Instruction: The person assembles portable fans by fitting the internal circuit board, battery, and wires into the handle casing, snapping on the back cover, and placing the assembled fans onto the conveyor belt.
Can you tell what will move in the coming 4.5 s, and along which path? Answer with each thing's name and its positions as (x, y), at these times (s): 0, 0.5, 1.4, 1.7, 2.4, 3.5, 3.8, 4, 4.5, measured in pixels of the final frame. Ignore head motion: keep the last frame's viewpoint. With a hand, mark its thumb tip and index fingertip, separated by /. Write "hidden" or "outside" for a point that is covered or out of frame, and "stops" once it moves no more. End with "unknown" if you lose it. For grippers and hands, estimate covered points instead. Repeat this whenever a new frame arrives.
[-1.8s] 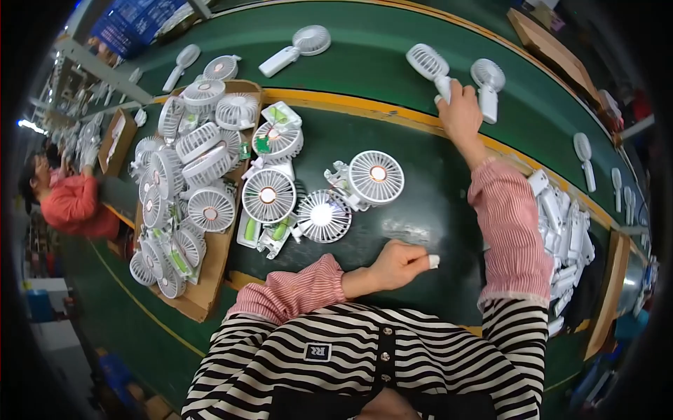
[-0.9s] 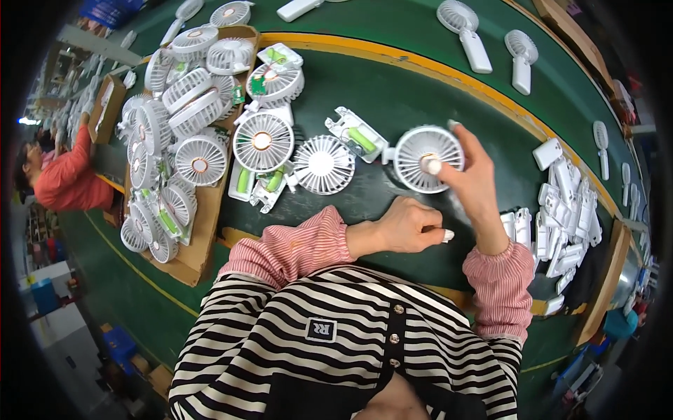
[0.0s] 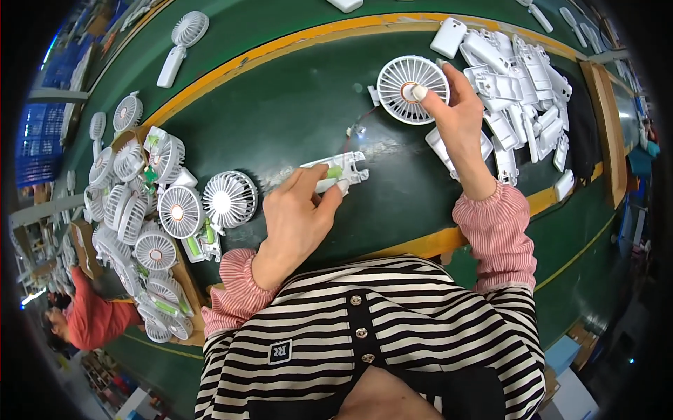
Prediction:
white fan with wired battery handle: (400, 103) (410, 97) (365, 138) (357, 141) (319, 132) (344, 150) (336, 136) (337, 134) (340, 141)
left hand: (336, 198)/(325, 173) (350, 177)/(339, 163) (351, 178)/(358, 166) (354, 176)/(361, 169) (312, 141)/(327, 151) (333, 165)/(348, 170) (320, 151)/(340, 151) stops
right hand: (421, 90)/(440, 66) (446, 76)/(446, 52) (375, 88)/(363, 82) (359, 92)/(351, 87) (370, 162)/(366, 137) (336, 177)/(328, 173) (349, 189)/(346, 184) (351, 188)/(348, 185) (364, 170)/(356, 161)

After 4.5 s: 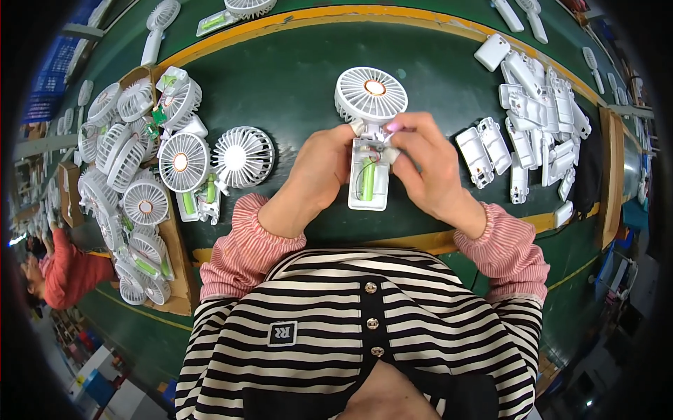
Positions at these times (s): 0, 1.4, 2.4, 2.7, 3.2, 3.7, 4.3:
white fan with wired battery handle: (371, 121) (370, 125) (371, 125) (372, 126) (374, 128) (373, 127) (335, 102)
left hand: (356, 122)/(377, 130) (355, 125)/(381, 127) (370, 149)/(380, 151) (372, 149)/(378, 152) (371, 150)/(379, 152) (374, 144)/(383, 148) (350, 121)/(359, 114)
right hand: (399, 153)/(395, 142) (400, 144)/(395, 138) (393, 162)/(389, 148) (395, 162)/(397, 155) (397, 157)/(393, 153) (395, 155)/(393, 150) (375, 165)/(379, 154)

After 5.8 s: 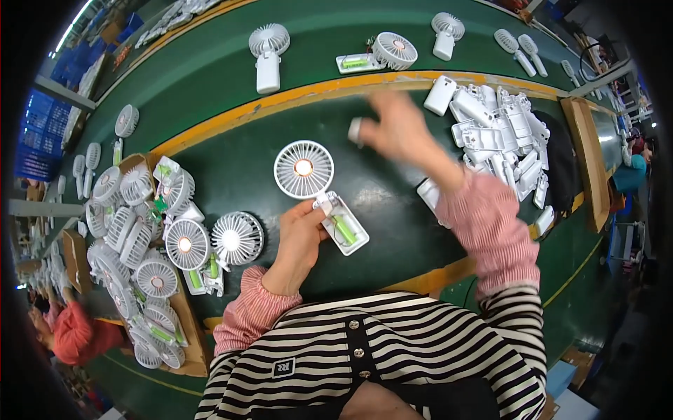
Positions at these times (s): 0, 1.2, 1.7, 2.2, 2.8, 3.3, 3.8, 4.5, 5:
white fan with wired battery handle: (317, 189) (313, 199) (322, 201) (342, 194) (362, 194) (371, 191) (368, 192) (365, 191) (361, 187)
white plastic handle cover: (430, 195) (430, 195) (438, 186) (392, 220) (406, 223) (363, 237) (361, 235) (369, 236) (370, 236)
left hand: (325, 207)/(335, 199) (332, 214)/(342, 210) (335, 219)/(345, 216) (341, 217)/(351, 216) (342, 217)/(355, 218) (325, 203)/(354, 209) (328, 203)/(354, 209) (346, 213)/(356, 213) (343, 212)/(357, 209)
right hand: (362, 131)/(370, 97) (454, 218)/(455, 205) (433, 190)/(431, 174) (412, 227)/(419, 203) (408, 243)/(413, 209) (366, 251)/(368, 220) (360, 252)/(365, 225) (359, 260)/(367, 224) (347, 238)/(347, 236)

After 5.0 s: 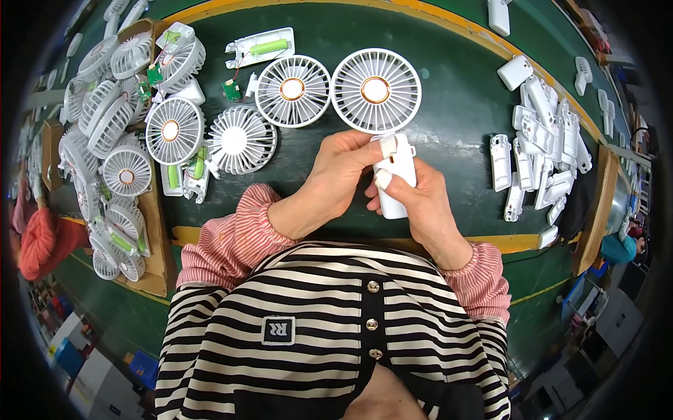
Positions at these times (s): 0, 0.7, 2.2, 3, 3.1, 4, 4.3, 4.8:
white fan with wired battery handle: (382, 120) (381, 117) outside outside outside outside hidden hidden
white fan with wired battery handle: hidden hidden outside (523, 140) (524, 138) (434, 183) (398, 213) (339, 202)
white plastic handle cover: (394, 176) (394, 172) (478, 2) (478, 2) (478, 2) (478, 2) hidden hidden
left hand: (384, 140)/(397, 142) (395, 155)/(403, 143) (362, 127)/(369, 107) (410, 107)/(437, 101) (410, 110)/(435, 102) (408, 211)/(411, 196) (385, 250)/(391, 229) (343, 221)/(352, 220)
right hand: (381, 172)/(378, 168) (385, 172)/(381, 163) (378, 4)/outside (533, 155)/(551, 125) (537, 148)/(553, 120) (487, 132)/(462, 129) (426, 144)/(406, 140) (407, 223)/(418, 203)

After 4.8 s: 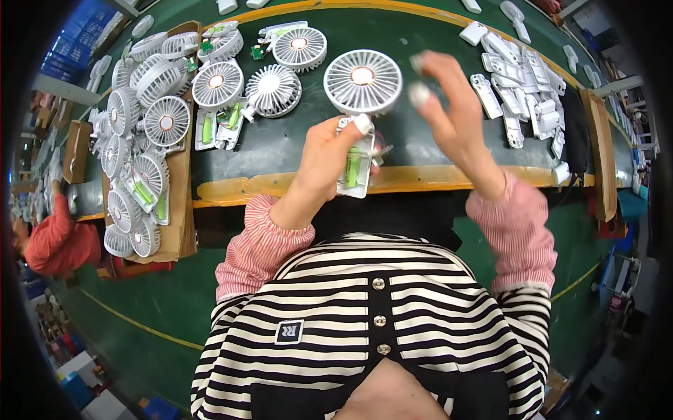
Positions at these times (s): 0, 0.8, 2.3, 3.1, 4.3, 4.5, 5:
white fan with wired battery handle: (360, 107) (377, 120) (400, 68) (400, 72) (400, 80) (395, 77) (372, 59)
left hand: (366, 119)/(373, 129) (371, 129)/(387, 138) (389, 69)/(404, 77) (388, 74)/(403, 83) (399, 96)/(406, 100) (399, 90)/(405, 95) (385, 76)/(389, 72)
right hand: (415, 96)/(418, 78) (397, 148)/(398, 134) (427, 80)/(421, 71) (426, 87)/(419, 74) (422, 100)/(416, 92) (422, 96)/(414, 85) (396, 94)/(403, 77)

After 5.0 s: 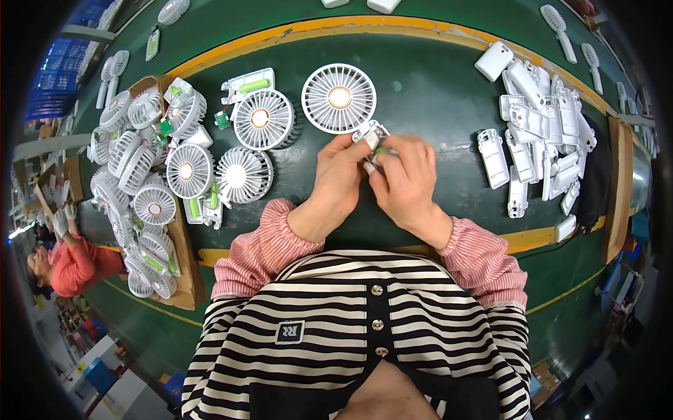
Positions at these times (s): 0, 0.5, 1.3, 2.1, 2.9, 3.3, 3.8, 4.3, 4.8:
white fan with wired battery handle: (351, 121) (352, 125) (361, 134) (364, 138) (367, 137) (368, 136) (359, 131) (366, 135) (369, 128)
white plastic handle cover: (493, 61) (493, 61) (470, 70) (425, 170) (378, 177) (380, 178) (379, 178) (383, 184) (385, 176)
left hand: (368, 140)/(373, 132) (367, 145)/(375, 137) (365, 154)/(374, 153) (370, 153)/(380, 155) (352, 134)/(378, 145) (373, 148)/(384, 152) (366, 146)/(379, 142) (373, 157)/(386, 144) (383, 159)/(390, 143)
right hand: (378, 168)/(384, 154) (399, 170)/(403, 145) (470, 79)/(475, 63) (426, 193)/(443, 154) (385, 197)/(394, 166) (384, 194)/(390, 167) (376, 183)/(382, 169) (370, 189)/(365, 178) (377, 182)/(369, 167)

